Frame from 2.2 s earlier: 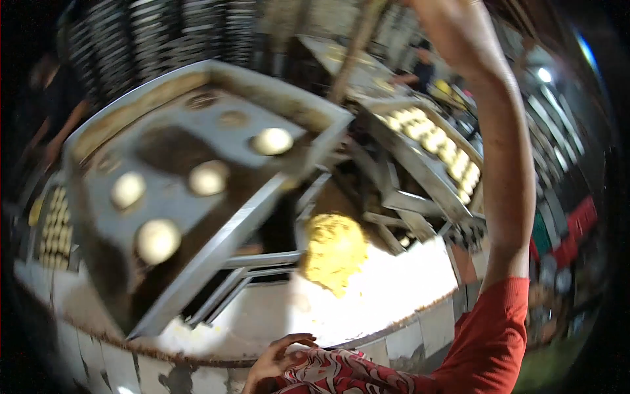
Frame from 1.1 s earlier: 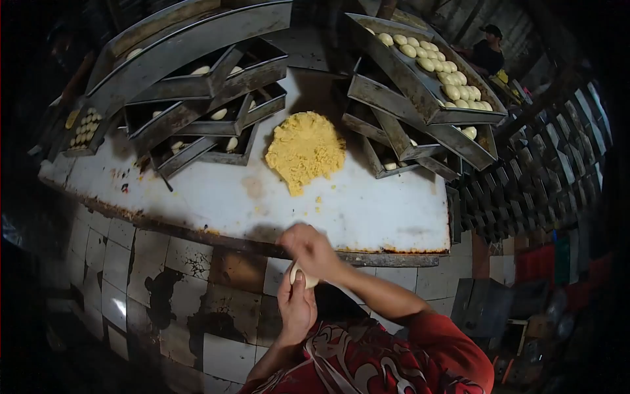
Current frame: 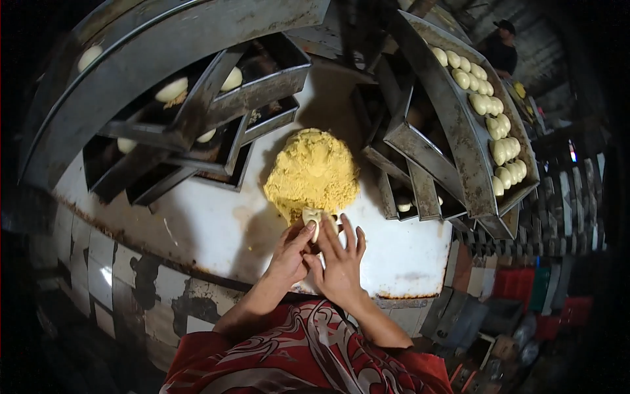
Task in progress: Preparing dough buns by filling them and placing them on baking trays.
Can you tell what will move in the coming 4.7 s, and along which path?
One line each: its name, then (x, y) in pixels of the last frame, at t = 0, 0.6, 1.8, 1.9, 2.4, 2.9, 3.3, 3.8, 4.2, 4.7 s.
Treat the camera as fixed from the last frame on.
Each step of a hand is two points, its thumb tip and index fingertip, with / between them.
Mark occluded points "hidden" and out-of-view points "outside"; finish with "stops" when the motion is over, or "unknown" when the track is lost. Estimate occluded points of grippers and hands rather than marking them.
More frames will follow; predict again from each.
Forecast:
pale dough ball: (313, 222) (377, 254) (354, 220) outside (129, 30) stops
pale dough ball: hidden hidden hidden hidden hidden (472, 103) (327, 300) (276, 323) (285, 293) (296, 220)
left hand: (307, 226)/(316, 216) (379, 262)/(386, 245) (300, 281)/(309, 274) (264, 277)/(274, 272) (214, 245)/(227, 241) (263, 249)/(269, 240) (304, 310)/(329, 297) (277, 331)/(272, 316) (283, 307)/(282, 286) (293, 222)/(302, 212)
right hand: (309, 253)/(322, 228) (387, 286)/(376, 277) (331, 268)/(328, 194) outside unknown

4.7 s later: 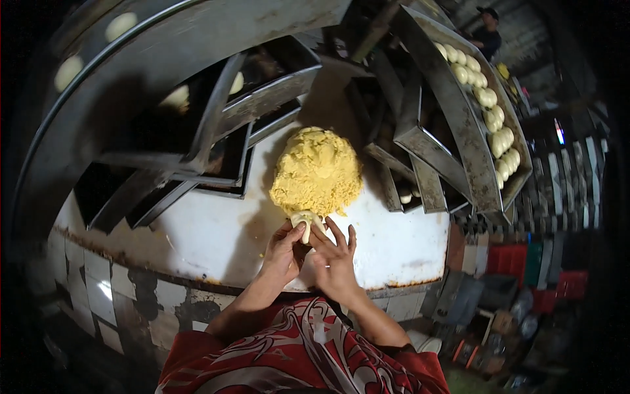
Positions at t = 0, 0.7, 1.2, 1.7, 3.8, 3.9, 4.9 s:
pale dough ball: (306, 224) (378, 254) (375, 214) hidden hidden hidden hidden
pale dough ball: hidden hidden hidden hidden (203, 319) (188, 319) (279, 261)
left hand: (302, 226)/(309, 214) (366, 265)/(381, 236) (300, 288)/(304, 271) (225, 283)/(236, 267) (206, 337)/(194, 322) (192, 336)/(178, 320) (270, 275)/(277, 248)
right hand: (310, 252)/(308, 234) (378, 251)/(378, 243) (369, 257)/(374, 258) unknown

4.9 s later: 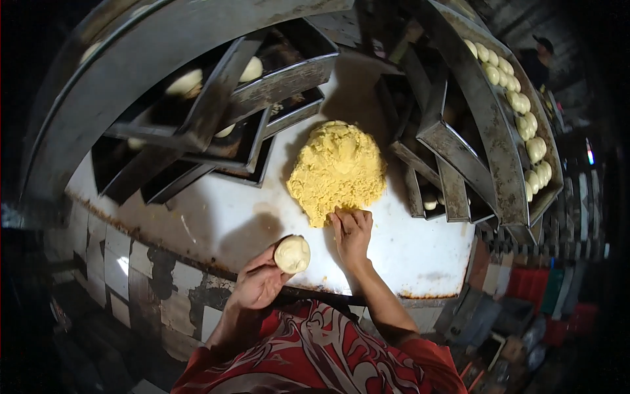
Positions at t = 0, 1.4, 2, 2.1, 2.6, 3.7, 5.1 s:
pale dough ball: (291, 254) (374, 278) (379, 276) (380, 276) (384, 275) (103, 27) hidden
left hand: (279, 267)/(290, 241) (380, 279)/(381, 250) (325, 266)/(318, 234) (284, 275)/(273, 249) (244, 264)/(253, 250) (244, 270)/(258, 253) (326, 308)/(325, 289)
right hand: (337, 217)/(340, 209) (392, 284)/(390, 270) (373, 275)/(376, 272) (397, 258)/(400, 255) (379, 279)/(380, 267) (510, 86)/(518, 99) (364, 196)/(365, 186)

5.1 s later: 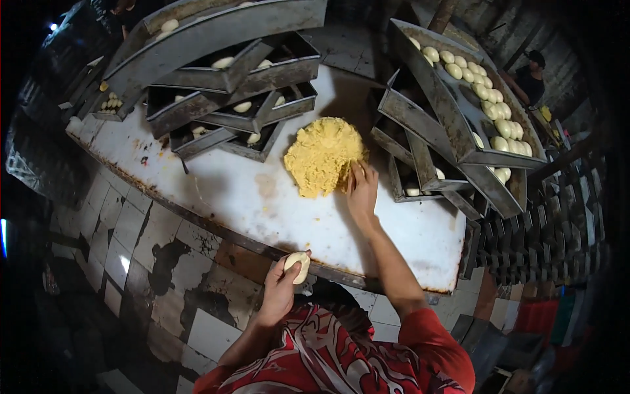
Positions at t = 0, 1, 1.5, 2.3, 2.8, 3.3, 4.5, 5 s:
pale dough ball: (296, 267) (331, 225) (328, 226) (304, 222) (314, 211) (350, 226) (405, 257) (209, 18)
left hand: (304, 269)/(305, 252) (313, 197)/(328, 193) (328, 215)/(339, 205) (315, 216)/(319, 203) (310, 195)/(315, 181) (365, 225)/(366, 205) (248, 216)/(259, 207) (202, 204)/(212, 191)
right hand: (348, 175)/(350, 167) (367, 189)/(366, 189) (364, 200)/(361, 192) (344, 187)/(344, 186) (324, 203)/(322, 197) (379, 260)/(376, 247) (388, 237)/(390, 233) (192, 7)/(206, 6)

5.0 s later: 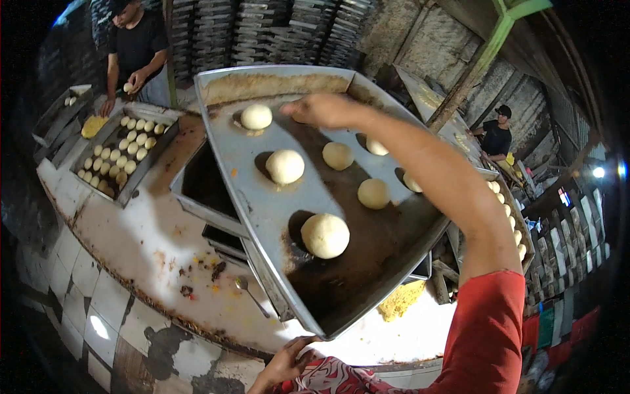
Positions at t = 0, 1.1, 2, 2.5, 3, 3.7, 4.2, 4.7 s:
pale dough ball: hidden (521, 253) (381, 380) (403, 319) (426, 322) (429, 349) (406, 346) (436, 319)
left hand: (314, 353)/(320, 339) (422, 359)/(421, 339) (377, 388)/(376, 376) (398, 325)/(399, 315) (422, 321)/(421, 302) (430, 342)/(430, 336) (403, 343)/(404, 337) (439, 325)/(436, 312)
right hand: (297, 95)/(305, 96) (515, 268)/(522, 265) (397, 304)/(399, 296) (429, 309)/(424, 305) (438, 313)/(435, 309) (433, 346)/(434, 337) (413, 352)/(418, 344) (438, 343)/(438, 335)

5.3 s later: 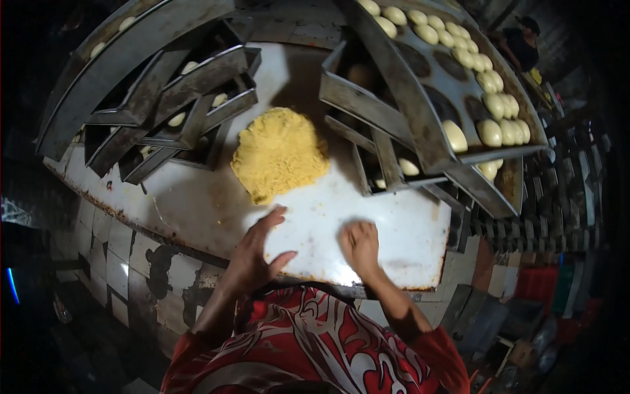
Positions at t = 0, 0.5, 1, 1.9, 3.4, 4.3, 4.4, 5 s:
pale dough ball: (326, 214) (281, 194) outside hidden hidden hidden hidden hidden
metal baking tray with dark round marks: (460, 239) (460, 239) (460, 239) (460, 239) (498, 313) outside outside (178, 22)
left hand: (289, 255)/(263, 202) (196, 230)/(189, 180) (143, 214)/(147, 205) (398, 348)/(395, 350) (454, 363)/(459, 343) unknown
right hand: (346, 235)/(350, 234) (279, 210)/(275, 170) outside (313, 378)/(308, 378) (500, 367)/(516, 356) unknown

